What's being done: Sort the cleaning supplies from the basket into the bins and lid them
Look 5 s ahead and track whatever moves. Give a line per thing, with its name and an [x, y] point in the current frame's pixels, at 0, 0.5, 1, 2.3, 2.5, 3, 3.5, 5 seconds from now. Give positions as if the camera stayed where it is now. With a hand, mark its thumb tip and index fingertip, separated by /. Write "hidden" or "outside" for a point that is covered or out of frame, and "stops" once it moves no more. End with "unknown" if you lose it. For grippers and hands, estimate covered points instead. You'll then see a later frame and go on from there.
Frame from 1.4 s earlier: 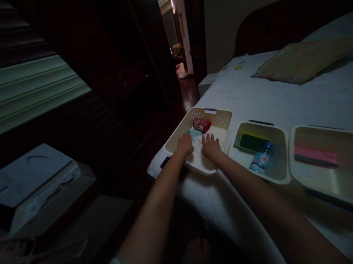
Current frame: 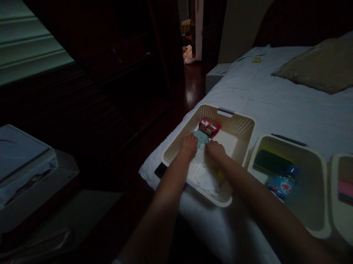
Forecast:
thin white cleaning cloth: [201, 155] [202, 150] [204, 150] [239, 148] [262, 145] [339, 149] [348, 163] [259, 173]
left hand: [195, 145]/[195, 138] [198, 150]/[199, 147] [198, 148]/[201, 148] [221, 167]/[226, 150] [244, 185]/[253, 151] [330, 211]/[317, 160] [334, 195]/[301, 148] [257, 145]/[259, 135]
right hand: [209, 148]/[208, 148] [206, 149]/[206, 144] [209, 149]/[208, 145] [280, 120]/[268, 114] [318, 107]/[306, 102] outside outside [262, 223]/[273, 201]

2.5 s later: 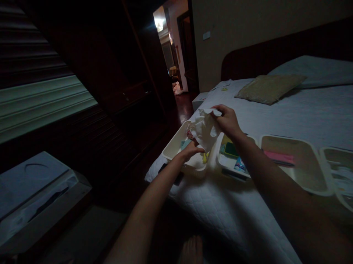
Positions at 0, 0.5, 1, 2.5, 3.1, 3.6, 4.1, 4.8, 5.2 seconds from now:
thin white cleaning cloth: [204, 129] [221, 124] [222, 127] [206, 141] [216, 143] [239, 136] [247, 136] [240, 146] [231, 154]
left hand: [206, 152]/[208, 136] [227, 146]/[225, 131] [225, 139]/[219, 128] [202, 129]/[203, 126] [204, 133]/[203, 128] [213, 134]/[213, 134] [221, 133]/[218, 138] [217, 130]/[218, 131] [219, 131]/[221, 131]
right hand: [210, 112]/[209, 111] [227, 105]/[229, 107] [227, 110]/[231, 112] [212, 164]/[216, 153] [228, 139]/[229, 139] [254, 115]/[254, 122] [277, 103]/[273, 118] [256, 113]/[260, 124] [223, 139]/[228, 140]

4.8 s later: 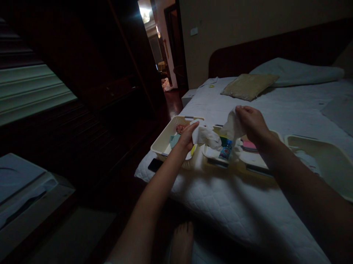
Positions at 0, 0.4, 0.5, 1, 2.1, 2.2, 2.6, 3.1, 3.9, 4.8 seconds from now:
thin white cleaning cloth: [220, 135] [212, 142] [213, 144] [220, 138] [223, 143] [220, 142] [221, 138] [225, 144] [213, 144] [211, 145]
left hand: [201, 121]/[202, 123] [203, 122]/[205, 122] [203, 122]/[206, 122] [208, 132]/[205, 128] [203, 127]/[200, 127] [201, 126]/[197, 127] [197, 120]/[193, 122] [194, 118]/[191, 120] [210, 123]/[207, 121] [208, 127]/[207, 122]
right hand: [232, 105]/[236, 115] [206, 130]/[210, 131] [207, 131]/[211, 131] [216, 122]/[220, 126] [221, 126]/[225, 130] [222, 124]/[226, 127] [224, 114]/[227, 117] [228, 118]/[225, 121] [209, 124]/[213, 125] [212, 131]/[212, 122]

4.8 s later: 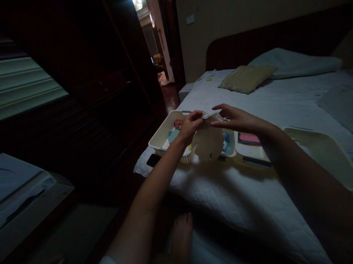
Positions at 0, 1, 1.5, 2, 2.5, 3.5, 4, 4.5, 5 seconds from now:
thin white cleaning cloth: [209, 138] [217, 127] [208, 136] [204, 135] [204, 133] [204, 134] [211, 130] [211, 129] [211, 125]
left hand: [206, 120]/[205, 116] [216, 131]/[214, 130] [209, 123]/[206, 122] [202, 117]/[199, 116] [201, 117]/[200, 115] [205, 122]/[203, 119] [204, 120]/[202, 121] [202, 117]/[202, 118] [201, 112]/[201, 112]
right hand: [210, 124]/[210, 115] [220, 103]/[227, 105] [214, 117]/[213, 123] [212, 116]/[211, 125] [209, 117]/[210, 124] [209, 121]/[214, 121] [215, 111]/[220, 113] [213, 114]/[221, 117] [220, 105]/[224, 110]

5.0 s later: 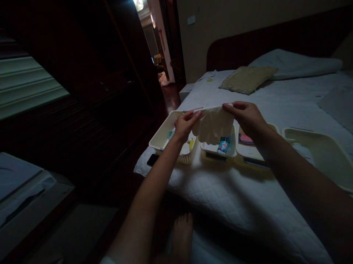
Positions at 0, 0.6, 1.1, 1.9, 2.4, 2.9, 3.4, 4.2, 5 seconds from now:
left hand: [203, 112]/[202, 112] [205, 115]/[200, 114] [205, 118]/[193, 114] [203, 117]/[192, 113] [204, 119]/[194, 109] [202, 118]/[200, 112] [200, 121]/[200, 118] [203, 119]/[195, 116] [203, 119]/[199, 116]
right hand: [221, 106]/[225, 110] [219, 109]/[224, 110] [216, 114]/[222, 105] [214, 121]/[213, 118] [214, 118]/[222, 107] [214, 119]/[214, 111] [216, 117]/[216, 116] [214, 118]/[218, 117] [213, 118]/[217, 109]

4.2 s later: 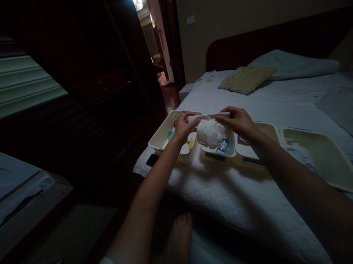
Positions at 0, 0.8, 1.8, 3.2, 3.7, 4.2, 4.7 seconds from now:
thin white cleaning cloth: [210, 130] [206, 124] [209, 122] [212, 129] [211, 132] [212, 129] [213, 128]
left hand: [203, 119]/[195, 115] [202, 119]/[198, 116] [210, 124]/[203, 113] [210, 132]/[208, 130] [214, 132]/[213, 132] [211, 129]/[209, 130] [213, 129]/[210, 131]
right hand: [213, 118]/[218, 117] [213, 118]/[217, 109] [213, 123]/[213, 112] [220, 123]/[218, 114] [219, 124]/[218, 116] [213, 123]/[215, 116] [214, 123]/[215, 115]

